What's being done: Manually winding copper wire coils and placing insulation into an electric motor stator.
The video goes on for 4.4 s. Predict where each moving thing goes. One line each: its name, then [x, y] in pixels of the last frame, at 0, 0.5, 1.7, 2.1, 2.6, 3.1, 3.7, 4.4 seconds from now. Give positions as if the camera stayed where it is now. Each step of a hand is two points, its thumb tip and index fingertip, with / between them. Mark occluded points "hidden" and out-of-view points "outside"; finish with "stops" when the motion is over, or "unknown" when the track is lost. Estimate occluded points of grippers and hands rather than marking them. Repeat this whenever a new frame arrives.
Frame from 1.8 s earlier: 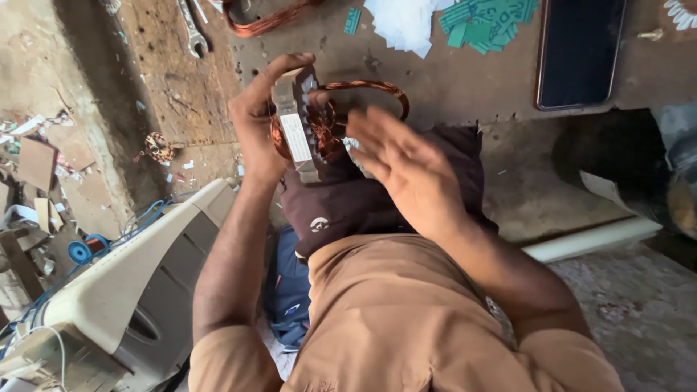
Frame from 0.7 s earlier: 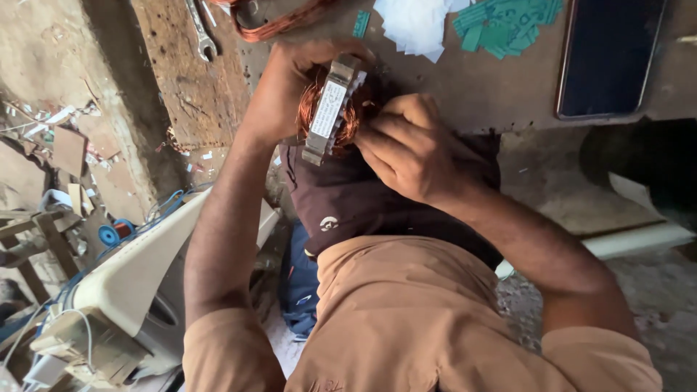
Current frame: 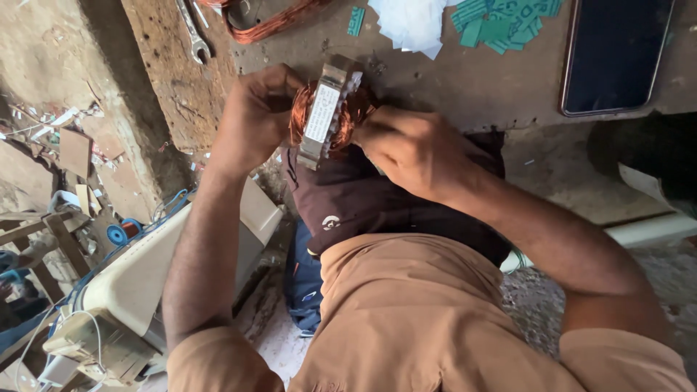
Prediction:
motor stator with copper coils: [328, 111] [326, 109] [326, 110] [326, 112] [325, 110] [325, 110] [320, 111] [310, 113]
left hand: [317, 106]/[309, 103] [324, 119]/[331, 115] [318, 118]/[330, 110] [318, 117]/[330, 107] [318, 115]/[325, 105] [309, 111]/[318, 107] [314, 114]/[317, 109] [310, 114]/[304, 102]
right hand: [363, 145]/[353, 135] [359, 138]/[348, 131] [353, 140]/[365, 138] [354, 131]/[362, 128] [353, 134]/[362, 126] [352, 135]/[356, 122] [351, 136]/[356, 122] [346, 142]/[353, 120]

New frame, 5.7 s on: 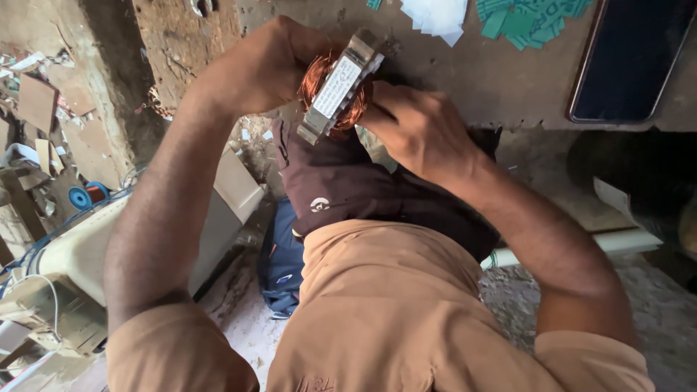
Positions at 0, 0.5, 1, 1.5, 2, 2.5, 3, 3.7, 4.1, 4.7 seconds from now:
motor stator with copper coils: [339, 88] [339, 87] [346, 79] [354, 90] [354, 90] [354, 90] [357, 96] [346, 85] stops
small white insulation paper piece: hidden hidden [439, 57] [382, 175] [388, 188] hidden hidden hidden hidden hidden
left hand: [334, 83]/[355, 52] [330, 79]/[356, 50] [322, 83]/[347, 33] [374, 184]/[372, 162] [378, 191]/[374, 185] [260, 72]/[258, 72] [338, 73]/[337, 45] [342, 84]/[352, 59] [344, 80]/[357, 53] [343, 84]/[353, 61]
right hand: [375, 115]/[358, 106] [378, 129]/[362, 125] [427, 99]/[443, 55] [395, 182]/[399, 168] [392, 196]/[397, 183] [377, 123]/[378, 109] [381, 123]/[381, 119] [370, 116]/[365, 108] [370, 124]/[381, 120] [371, 122]/[380, 127]

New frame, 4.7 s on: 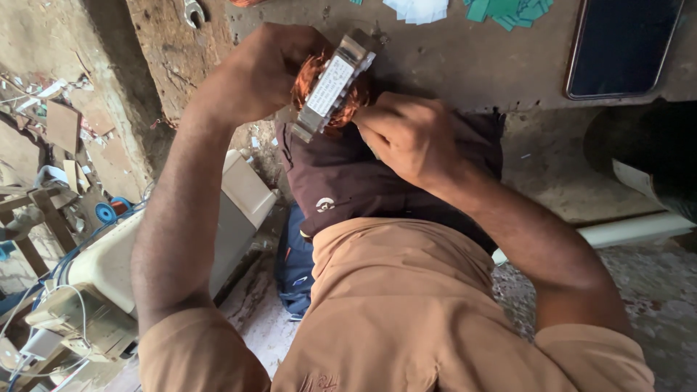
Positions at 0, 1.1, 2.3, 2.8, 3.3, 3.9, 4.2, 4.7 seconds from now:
left hand: [328, 84]/[337, 60] [302, 82]/outside [299, 65]/outside [313, 67]/outside [330, 76]/outside [326, 67]/[325, 22] [325, 59]/[322, 15] [311, 94]/[317, 8]
right hand: [359, 120]/[368, 125] [371, 104]/[379, 74] [360, 76]/[361, 53] [361, 81]/[357, 61] [359, 84]/[360, 58] [359, 78]/[361, 53] [359, 63]/[358, 51] [355, 118]/[350, 10]

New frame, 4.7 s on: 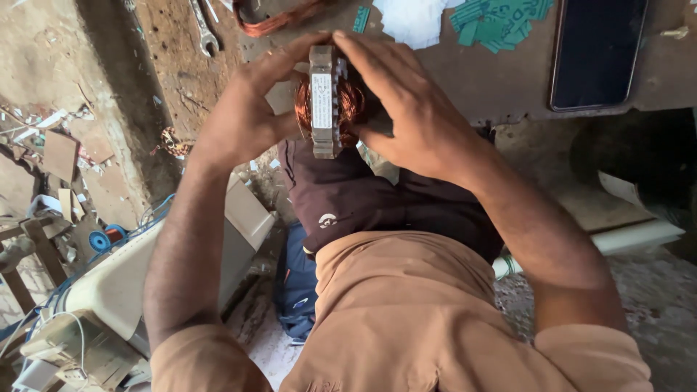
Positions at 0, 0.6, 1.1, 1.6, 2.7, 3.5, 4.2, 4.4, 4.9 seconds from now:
left hand: [312, 108]/[317, 31] [309, 93]/[295, 63] [318, 90]/[331, 101] [321, 85]/[329, 97] [328, 88]/[337, 95] [327, 104]/[328, 88] [319, 97]/[321, 74] [315, 98]/[321, 80] [316, 102]/[325, 88]
right hand: [353, 128]/[346, 31] [359, 114]/[360, 50] [356, 99]/[362, 80] [356, 126]/[364, 123] [358, 127]/[356, 118] [356, 98]/[350, 80] [361, 90]/[354, 76] stops

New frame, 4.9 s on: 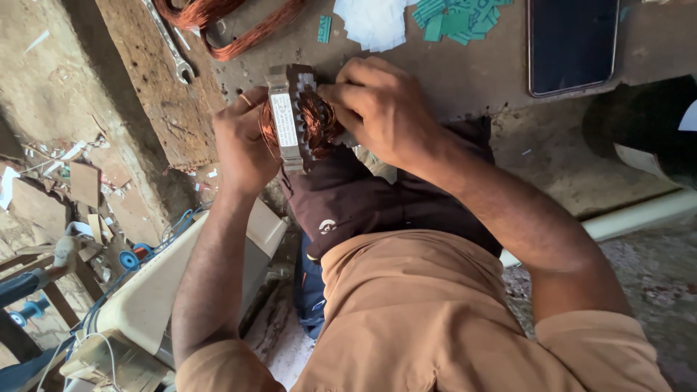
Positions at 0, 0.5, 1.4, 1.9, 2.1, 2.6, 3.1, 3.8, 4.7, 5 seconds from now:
left hand: [290, 118]/[296, 104] [290, 118]/[297, 103] [285, 102]/[285, 96] [308, 102]/[296, 54] [307, 105]/[303, 63] [309, 93]/[303, 55] [284, 111]/[296, 123] [313, 116]/[308, 97] [300, 111]/[301, 97] [296, 105]/[295, 103]
right hand: [332, 101]/[324, 88] [330, 105]/[326, 89] [321, 110]/[321, 89] [329, 107]/[332, 88] [332, 108]/[336, 92] [332, 101]/[335, 93] [376, 95]/[342, 84] [336, 109]/[334, 94] [340, 99]/[340, 92] [332, 114]/[331, 90]

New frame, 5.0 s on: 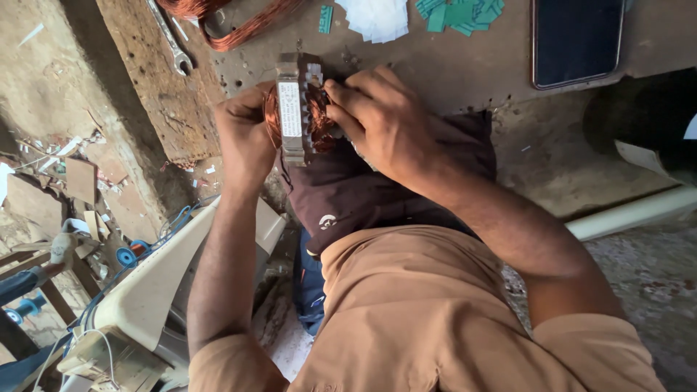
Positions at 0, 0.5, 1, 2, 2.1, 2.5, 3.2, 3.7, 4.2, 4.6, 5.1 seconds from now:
small white insulation paper piece: hidden hidden hidden [381, 131] [383, 142] [362, 197] [354, 117] [330, 88] [325, 85] hidden hidden
left hand: [293, 101]/[293, 99] [303, 86]/[292, 57] [314, 105]/[309, 62] [256, 111]/[241, 93] [231, 147]/[226, 153] [354, 201]/[350, 191] [238, 157]/[240, 158] [314, 93]/[301, 46] [312, 93]/[305, 47] [308, 92]/[301, 47] [311, 104]/[303, 53]
right hand: [330, 109]/[329, 85] [332, 101]/[335, 69] [333, 114]/[336, 86] [386, 148]/[384, 130] [390, 148]/[389, 145] [368, 203]/[366, 188] [368, 140]/[367, 130] [336, 96]/[342, 95] [334, 93]/[337, 86] [337, 103]/[343, 82] [328, 94]/[351, 72]

